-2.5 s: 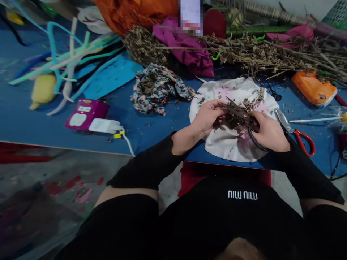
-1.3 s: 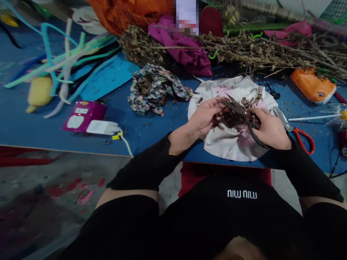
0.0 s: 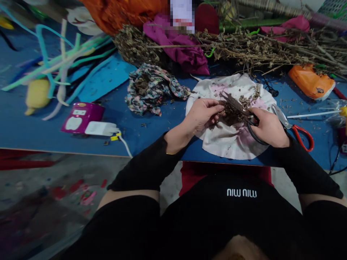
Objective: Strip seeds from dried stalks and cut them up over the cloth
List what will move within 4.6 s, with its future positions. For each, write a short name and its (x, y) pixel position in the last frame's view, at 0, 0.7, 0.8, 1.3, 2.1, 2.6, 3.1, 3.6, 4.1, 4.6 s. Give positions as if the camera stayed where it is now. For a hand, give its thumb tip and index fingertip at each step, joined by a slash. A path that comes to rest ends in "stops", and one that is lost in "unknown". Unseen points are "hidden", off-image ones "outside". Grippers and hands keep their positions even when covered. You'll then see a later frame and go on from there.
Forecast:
black-handled metal scissors: (246, 116) (244, 117) (244, 117) (243, 118) (243, 118) (246, 114) (250, 116) (254, 124) stops
left hand: (226, 108)/(223, 108) (229, 111)/(228, 111) (229, 111)/(227, 112) (229, 114)/(227, 116) (229, 108)/(225, 108) (225, 106)/(226, 104) (209, 98)/(213, 94) (251, 143)/(255, 136) (313, 171)/(311, 167) outside/(308, 249)
right hand: (248, 123)/(246, 114) (246, 125)/(245, 118) (247, 125)/(245, 119) (246, 125)/(244, 121) (243, 126)/(244, 116) (246, 120)/(247, 108) (251, 119)/(254, 105) (261, 107)/(263, 103) unknown

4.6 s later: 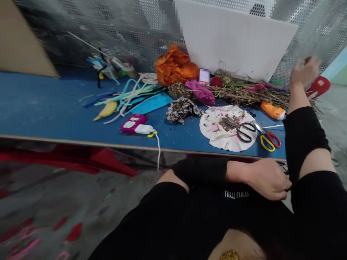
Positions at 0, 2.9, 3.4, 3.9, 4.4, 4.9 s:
left hand: (287, 188)/(274, 186) (203, 59)/(207, 64) (208, 75)/(210, 76) (225, 80)/(223, 85) (236, 100)/(236, 103) (252, 101)/(252, 105)
right hand: (291, 59)/(291, 59) (211, 131)/(210, 138) (207, 136)/(203, 141) (214, 137)/(217, 145) (211, 149)/(217, 150) (263, 113)/(262, 115)

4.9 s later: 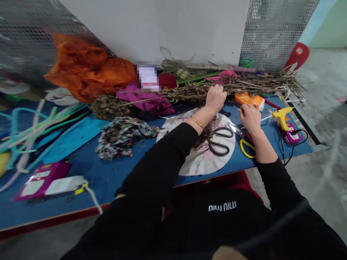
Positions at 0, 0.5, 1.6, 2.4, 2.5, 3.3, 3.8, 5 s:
thin dried stalk: (221, 90) (220, 85) (167, 105) (167, 105) (167, 105) (170, 101) (200, 97) (205, 104)
left hand: (223, 96)/(225, 99) (221, 88)/(222, 92) (166, 107)/(164, 112) (169, 106)/(167, 110) (168, 105)/(167, 109) (170, 105)/(171, 109) (167, 105)/(166, 108) (195, 127)/(197, 127)
right hand: (240, 109)/(240, 111) (235, 113)/(236, 114) (252, 92)/(259, 93) (225, 114)/(222, 113) (225, 112)/(223, 112) (199, 117)/(200, 116) (235, 94)/(234, 93) (216, 105)/(216, 105)

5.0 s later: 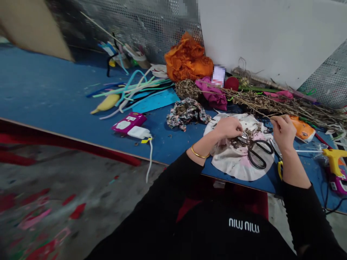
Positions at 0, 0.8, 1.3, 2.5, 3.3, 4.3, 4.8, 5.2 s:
thin dried stalk: (260, 116) (245, 111) (248, 112) (244, 115) (250, 122) (251, 124) (249, 127) (251, 123)
left hand: (242, 131)/(242, 131) (226, 106)/(227, 109) (227, 106)/(227, 109) (244, 116)/(241, 117) (251, 126)/(252, 118) (244, 125)/(244, 130) (249, 124)/(249, 125) (248, 125)/(250, 121)
right hand: (272, 120)/(269, 120) (267, 122)/(263, 120) (268, 122)/(264, 119) (323, 84)/(317, 88) (250, 128)/(248, 123) (259, 123)/(259, 127) (248, 135)/(243, 133) (253, 126)/(251, 124)

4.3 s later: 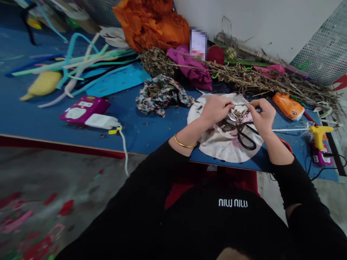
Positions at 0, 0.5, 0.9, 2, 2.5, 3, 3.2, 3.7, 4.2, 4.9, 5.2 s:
black-handled metal scissors: (241, 129) (241, 129) (241, 129) (241, 127) (248, 126) (257, 127) (263, 121) (245, 116) (244, 117) (241, 126) (241, 126)
thin dried stalk: (240, 105) (237, 108) (240, 104) (225, 102) (226, 102) (224, 99) (223, 110) (223, 116) (222, 115) (220, 117) (219, 117)
left hand: (232, 106)/(232, 111) (237, 105)/(238, 105) (237, 106)/(239, 101) (226, 99)/(226, 103) (228, 100)/(227, 103) (223, 101)/(224, 103) (221, 112)/(224, 113) (223, 123)/(221, 119) (216, 117)/(221, 116) stops
right hand: (248, 103)/(249, 108) (237, 116)/(232, 115) (242, 107)/(240, 105) (248, 138)/(246, 121) (252, 133)/(251, 120) (261, 138)/(257, 127) (252, 124)/(255, 110) (244, 125)/(243, 115) (246, 126)/(243, 114) (240, 132)/(240, 121) (241, 132)/(240, 127)

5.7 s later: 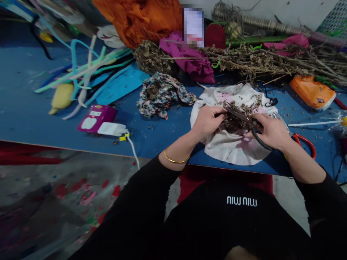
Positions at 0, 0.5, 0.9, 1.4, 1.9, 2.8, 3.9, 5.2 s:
left hand: (223, 116)/(229, 118) (225, 111)/(227, 113) (228, 117)/(232, 119) (228, 120)/(233, 121) (229, 122)/(233, 121) (229, 120)/(235, 118) (230, 118)/(231, 119) (225, 107)/(224, 106)
right hand: (246, 131)/(250, 119) (247, 129)/(251, 117) (247, 133)/(250, 126) (253, 133)/(249, 123) (252, 132)/(250, 124) (252, 133)/(250, 121) (256, 127)/(254, 118) (252, 127)/(253, 112)

